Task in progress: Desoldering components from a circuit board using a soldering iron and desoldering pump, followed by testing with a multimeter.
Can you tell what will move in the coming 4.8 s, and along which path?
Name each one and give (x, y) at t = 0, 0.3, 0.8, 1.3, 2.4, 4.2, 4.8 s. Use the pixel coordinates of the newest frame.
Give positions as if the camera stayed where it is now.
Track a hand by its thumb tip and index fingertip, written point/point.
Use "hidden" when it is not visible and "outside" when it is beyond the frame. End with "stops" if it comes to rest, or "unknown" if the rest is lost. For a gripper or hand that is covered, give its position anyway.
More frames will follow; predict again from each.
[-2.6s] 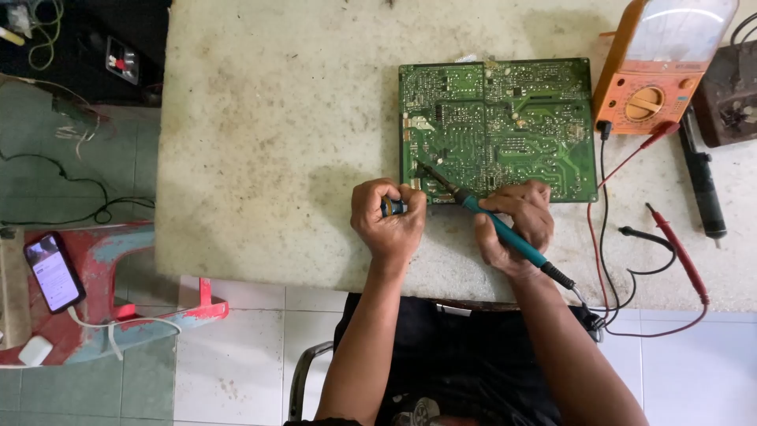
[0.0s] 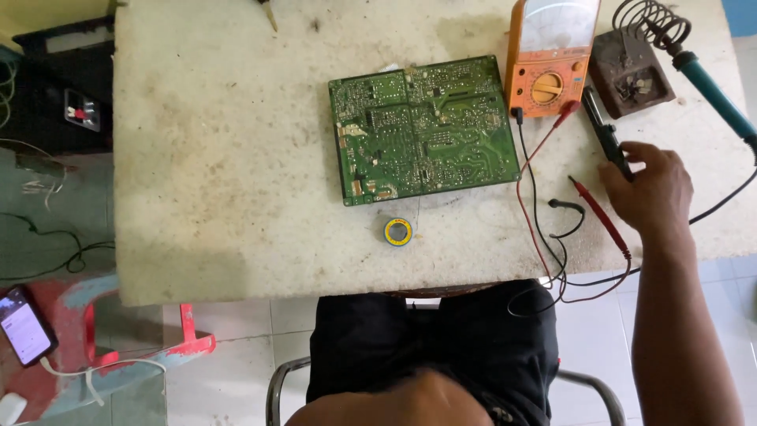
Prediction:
teal soldering iron: (710, 90) (710, 90) (710, 90) (710, 90) (710, 90) hidden (453, 194)
black desoldering pump: (607, 137) (636, 165) (405, 303) (349, 316) (299, 290) (325, 230) (322, 229)
blue and yellow solder spool: (397, 231) (397, 231) (397, 231) (397, 231) (394, 231) (616, 164) (616, 164)
left hand: outside (419, 359)/(415, 350) (384, 305)/(404, 275) (261, 330)/(352, 335) (281, 303)/(303, 281) (319, 223)/(314, 204) (319, 224)/(313, 204)
right hand: (608, 167)/(622, 147) (647, 202)/(651, 189) (453, 331)/(440, 301) (428, 348)/(424, 321) (392, 243)/(390, 222) unknown

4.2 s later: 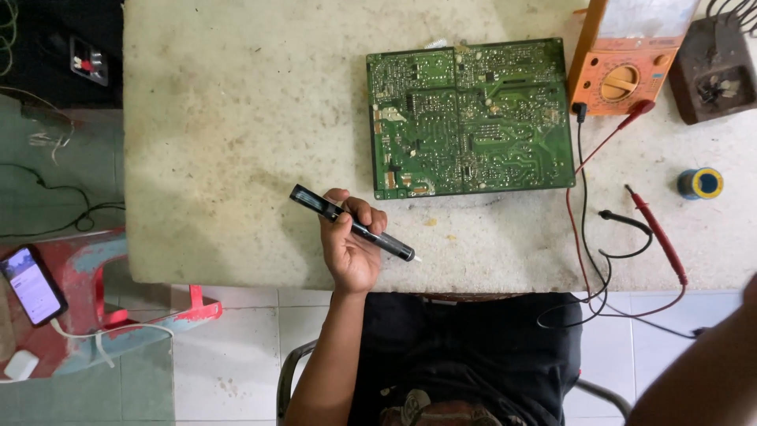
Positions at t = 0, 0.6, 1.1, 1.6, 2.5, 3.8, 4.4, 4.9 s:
black desoldering pump: (354, 224) (351, 222) (352, 222) (352, 221) (346, 226) (353, 250) (355, 269) (342, 178)
left hand: (346, 215)/(342, 193) (347, 215)/(341, 193) (347, 215)/(341, 192) (347, 213)/(342, 192) (347, 217)/(330, 192) (324, 245)/(343, 213) (339, 260)/(349, 254) (368, 166)/(336, 159)

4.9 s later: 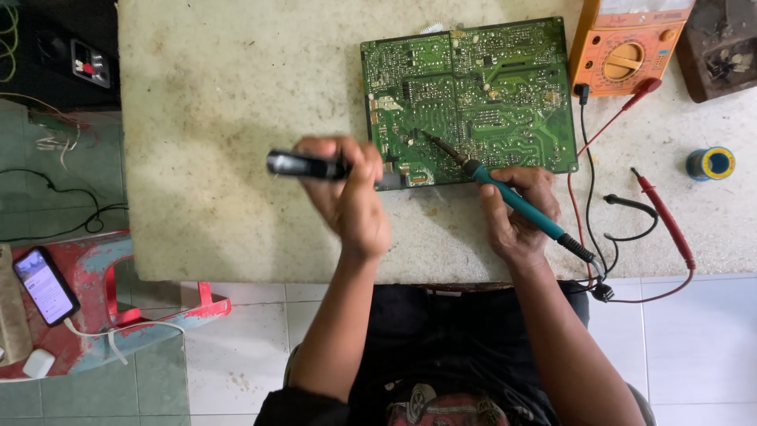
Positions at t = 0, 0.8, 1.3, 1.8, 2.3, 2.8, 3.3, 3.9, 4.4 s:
teal soldering iron: (513, 199) (515, 201) (541, 201) (547, 199) (533, 196) (531, 198) (532, 197) (537, 197) (538, 198)
black desoldering pump: (336, 170) (375, 94) (321, 213) (363, 240) (376, 220) (357, 221) (380, 95) (419, 64) (364, 237)
left hand: (362, 157)/(329, 151) (401, 82)/(383, 75) (312, 216)/(310, 187) (387, 225)/(391, 228) (381, 226)/(391, 198) (359, 212)/(386, 234) (423, 89)/(399, 78) (450, 62)/(441, 45) (320, 263)/(390, 256)
right hand: (488, 184)/(495, 176) (491, 184)/(498, 179) (521, 185)/(526, 178) (528, 179)/(536, 174) (508, 173)/(516, 170) (509, 174)/(517, 171) (509, 174)/(516, 170) (517, 179)/(523, 175) (521, 178)/(526, 174)

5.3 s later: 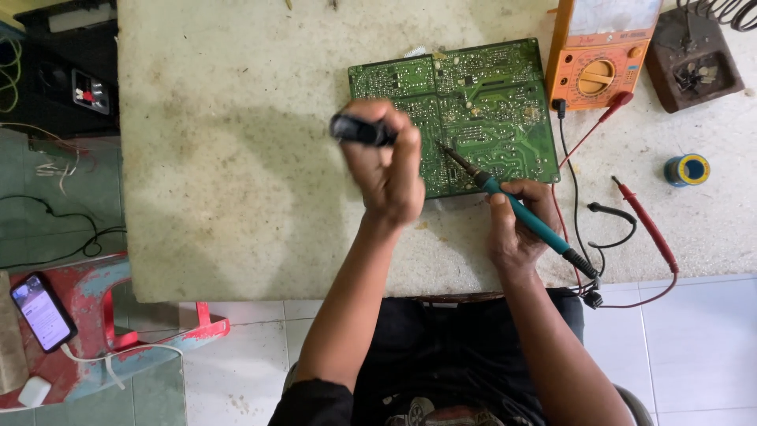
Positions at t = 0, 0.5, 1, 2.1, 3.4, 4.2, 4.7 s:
black desoldering pump: (376, 134) (398, 99) (369, 227) (406, 93) (369, 153) (385, 94) (378, 211)
left hand: (408, 126)/(388, 117) (429, 99)/(413, 85) (362, 237)/(394, 238) (432, 88)/(418, 72) (394, 139)/(368, 127) (428, 84)/(398, 71) (369, 198)/(388, 197)

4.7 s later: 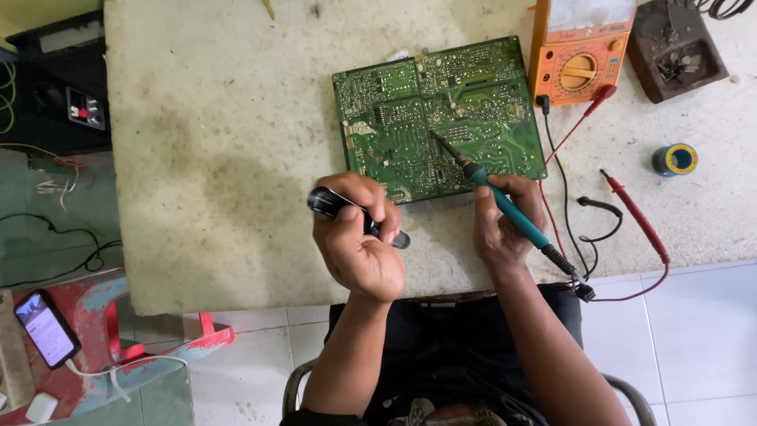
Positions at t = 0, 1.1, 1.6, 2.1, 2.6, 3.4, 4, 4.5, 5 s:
teal soldering iron: (506, 206) (524, 209) (547, 209) (547, 206) (547, 206) (551, 236) outside outside outside
black desoldering pump: (358, 219) (326, 135) (390, 284) (423, 291) (422, 291) (421, 291) (425, 288) stops
left hand: (349, 206)/(368, 204) (361, 115)/(323, 105) (415, 257)/(407, 241) (444, 274)/(429, 245) stops
right hand: (485, 186)/(493, 182) (508, 191)/(514, 187) (532, 190)/(538, 187) (533, 190)/(540, 184) (533, 191)/(540, 186) (543, 218)/(551, 213) outside outside (728, 111)/(739, 86)

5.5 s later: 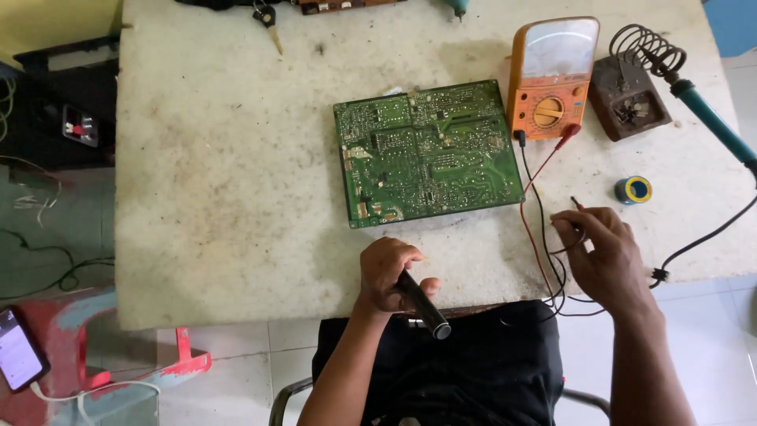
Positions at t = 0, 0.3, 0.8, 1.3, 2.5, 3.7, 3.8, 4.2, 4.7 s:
black desoldering pump: (418, 299) (418, 298) (418, 298) (417, 299) (455, 256) stops
red multimeter probe: (578, 206) (578, 206) (590, 223) (587, 220) (475, 221) (484, 223) (485, 222) (474, 225) (465, 225)
black multimeter probe: (572, 221) (611, 234) (602, 215) (603, 211) (489, 213) stops
left hand: (434, 286)/(423, 260) (434, 284)/(422, 259) (433, 284)/(422, 259) (435, 284)/(423, 261) (452, 250)/(438, 212) (450, 245)/(434, 203) stops
right hand: (560, 230)/(556, 219) (632, 237)/(612, 238) (594, 237)/(592, 226) (608, 237)/(592, 232) (486, 238)/(490, 234) (483, 244)/(484, 242) stops

